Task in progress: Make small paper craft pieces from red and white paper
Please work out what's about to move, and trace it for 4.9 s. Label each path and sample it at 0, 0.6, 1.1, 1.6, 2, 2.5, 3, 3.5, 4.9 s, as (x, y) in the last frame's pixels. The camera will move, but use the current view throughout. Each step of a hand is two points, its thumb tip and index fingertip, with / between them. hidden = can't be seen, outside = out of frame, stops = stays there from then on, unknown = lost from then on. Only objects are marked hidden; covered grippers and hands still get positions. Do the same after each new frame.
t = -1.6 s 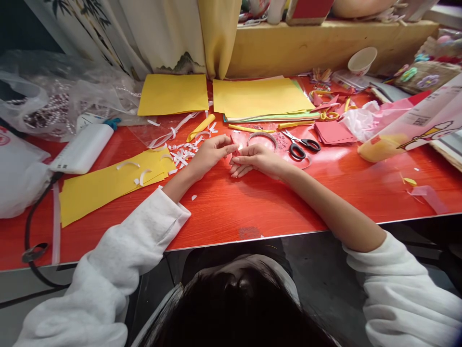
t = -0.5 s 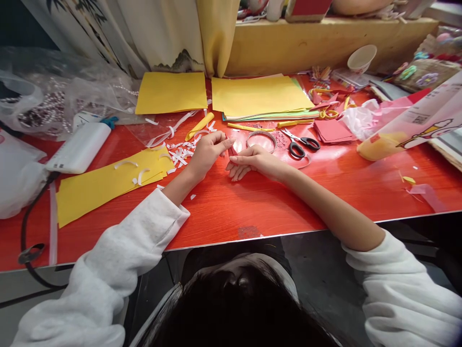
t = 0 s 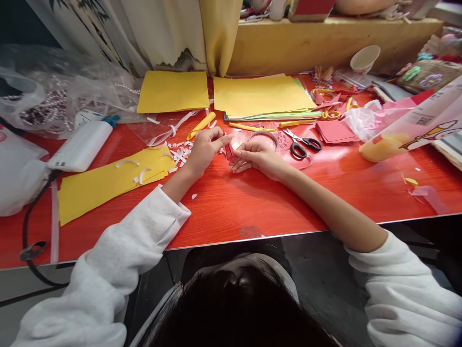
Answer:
small folded red paper piece: (230, 152) (228, 153) (233, 154) (231, 152) (235, 148) (231, 150) (232, 149) (240, 149) (235, 154)
left hand: (233, 136)/(220, 147) (234, 136)/(221, 148) (237, 141)/(226, 153) (237, 137)/(229, 153) (237, 129)/(235, 148) (233, 134)/(223, 149) (235, 139)/(232, 151) (247, 144)/(241, 154) (242, 141)/(233, 150)
right hand: (234, 152)/(235, 159) (231, 153)/(232, 160) (228, 160)/(231, 169) (230, 163)/(230, 174) (231, 156)/(232, 169) (230, 155)/(231, 173) (235, 150)/(236, 157) (245, 139)/(243, 146) (232, 158)/(238, 169)

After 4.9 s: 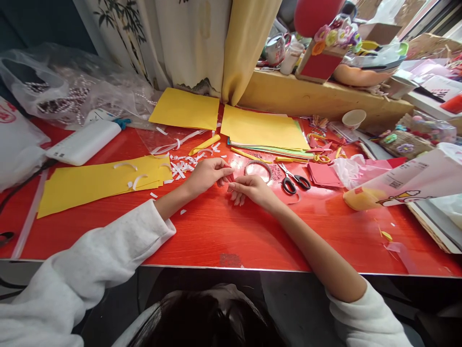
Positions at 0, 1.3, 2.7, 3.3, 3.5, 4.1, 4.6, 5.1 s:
small folded red paper piece: (231, 179) (237, 169) (228, 179) stops
left hand: (240, 169)/(230, 175) (240, 178)/(237, 182) (236, 170)/(227, 176) (237, 167)/(223, 176) (235, 164)/(222, 177) (231, 164)/(224, 172) (232, 167)/(225, 173) (233, 168)/(226, 175)
right hand: (227, 184)/(232, 193) (242, 168)/(238, 166) (224, 187)/(228, 195) (226, 186)/(228, 193) (227, 187)/(228, 194) (232, 185)/(231, 191) (233, 185)/(232, 190) (227, 184)/(227, 191)

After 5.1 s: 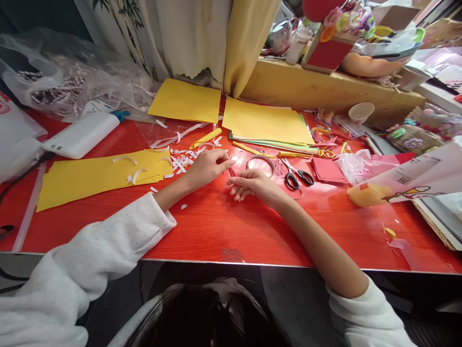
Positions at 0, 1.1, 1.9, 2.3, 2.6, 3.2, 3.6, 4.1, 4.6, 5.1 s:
small folded red paper piece: (232, 173) (233, 183) (233, 179) (232, 177) (231, 176) (230, 172) (233, 176) (228, 190) stops
thin roll of double-sided tape: (260, 167) (260, 167) (260, 167) (260, 167) (260, 167) (260, 167) (260, 167) (257, 170) (256, 162) (249, 153)
left hand: (235, 163)/(227, 170) (238, 179)/(228, 181) (239, 170)/(222, 173) (241, 164)/(221, 173) (239, 162)/(222, 175) (234, 155)/(223, 167) (234, 162)/(230, 166) (233, 175)/(235, 171) (231, 184)/(230, 189) (236, 160)/(238, 146)
right hand: (229, 179)/(229, 186) (225, 188)/(228, 194) (224, 183)/(229, 196) (225, 185)/(229, 198) (226, 184)/(231, 200) (228, 178)/(229, 191) (233, 168)/(225, 180) (255, 166)/(257, 166) (257, 165)/(257, 169) (255, 162)/(254, 167)

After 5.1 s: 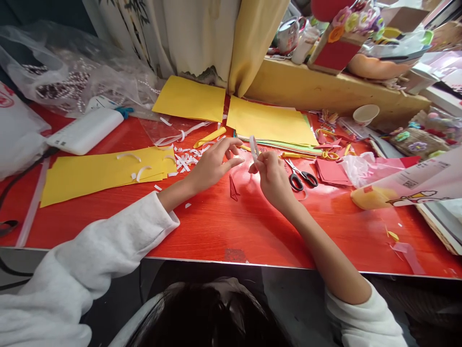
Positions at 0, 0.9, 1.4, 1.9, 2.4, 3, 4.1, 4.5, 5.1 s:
small folded red paper piece: (234, 188) (234, 188) (234, 188) (234, 188) (237, 182) (235, 152) (232, 168) (233, 171) (237, 172)
thin roll of double-sided tape: (255, 152) (248, 169) (256, 178) (261, 180) (269, 175) (262, 185) (269, 218) (255, 203) (249, 197)
left hand: (242, 160)/(244, 145) (241, 162)/(239, 166) (237, 156)/(236, 158) (233, 173)/(240, 166) (231, 181)/(234, 180) (235, 162)/(235, 163) (237, 159)/(235, 157) (236, 160)/(234, 166) (239, 164)/(242, 171)
right hand: (260, 162)/(259, 167) (249, 169)/(243, 163) (249, 175)/(249, 182) (263, 161)/(261, 166) (270, 161)/(265, 150) (263, 168)/(256, 160) (256, 204)/(254, 212) (250, 183)/(244, 180) (243, 170)/(249, 167)

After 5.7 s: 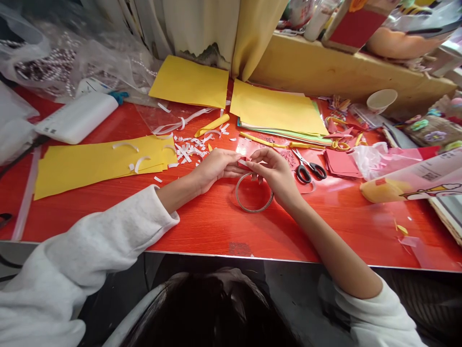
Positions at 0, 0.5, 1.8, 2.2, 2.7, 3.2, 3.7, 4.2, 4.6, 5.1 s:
thin roll of double-sided tape: (254, 191) (254, 192) (257, 187) (269, 180) (274, 177) (273, 177) (273, 179) (273, 179) (273, 181) (272, 184)
left hand: (245, 158)/(250, 164) (244, 157)/(249, 163) (243, 152)/(243, 159) (248, 151)/(249, 150) (254, 165)/(258, 159) (249, 164)/(251, 162) (249, 168)/(251, 161) (249, 171)/(249, 161) (249, 173)/(249, 167) (248, 174)/(248, 169)
right hand: (246, 162)/(255, 160) (247, 161)/(253, 162) (251, 164)/(250, 164) (262, 159)/(259, 165) (268, 157)/(264, 163) (264, 160)/(260, 164) (262, 161)/(259, 166) (264, 161)/(261, 166) (263, 162)/(260, 168) (259, 165)/(260, 171)

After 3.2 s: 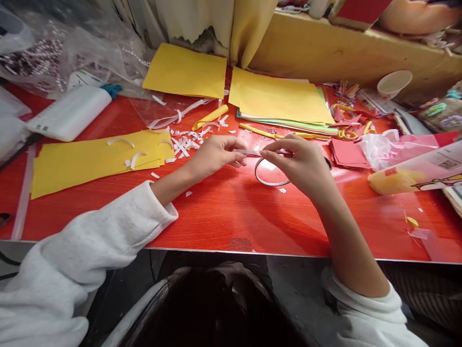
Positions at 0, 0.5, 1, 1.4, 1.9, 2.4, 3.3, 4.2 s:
small folded red paper piece: (249, 154) (247, 154) (247, 155) (247, 159) (247, 164) (248, 162) (245, 164) (242, 166)
left hand: (249, 157)/(250, 155) (248, 161)/(250, 154) (248, 164)/(248, 154) (248, 167)/(249, 159) (248, 168)/(248, 162) (248, 167)/(248, 155) (244, 157)/(250, 161) (249, 137)/(252, 164)
right hand: (264, 152)/(261, 156) (263, 153)/(260, 158) (264, 153)/(261, 158) (263, 154)/(261, 160) (259, 157)/(260, 164) (264, 157)/(264, 164) (262, 159)/(263, 164) (261, 162)/(261, 166)

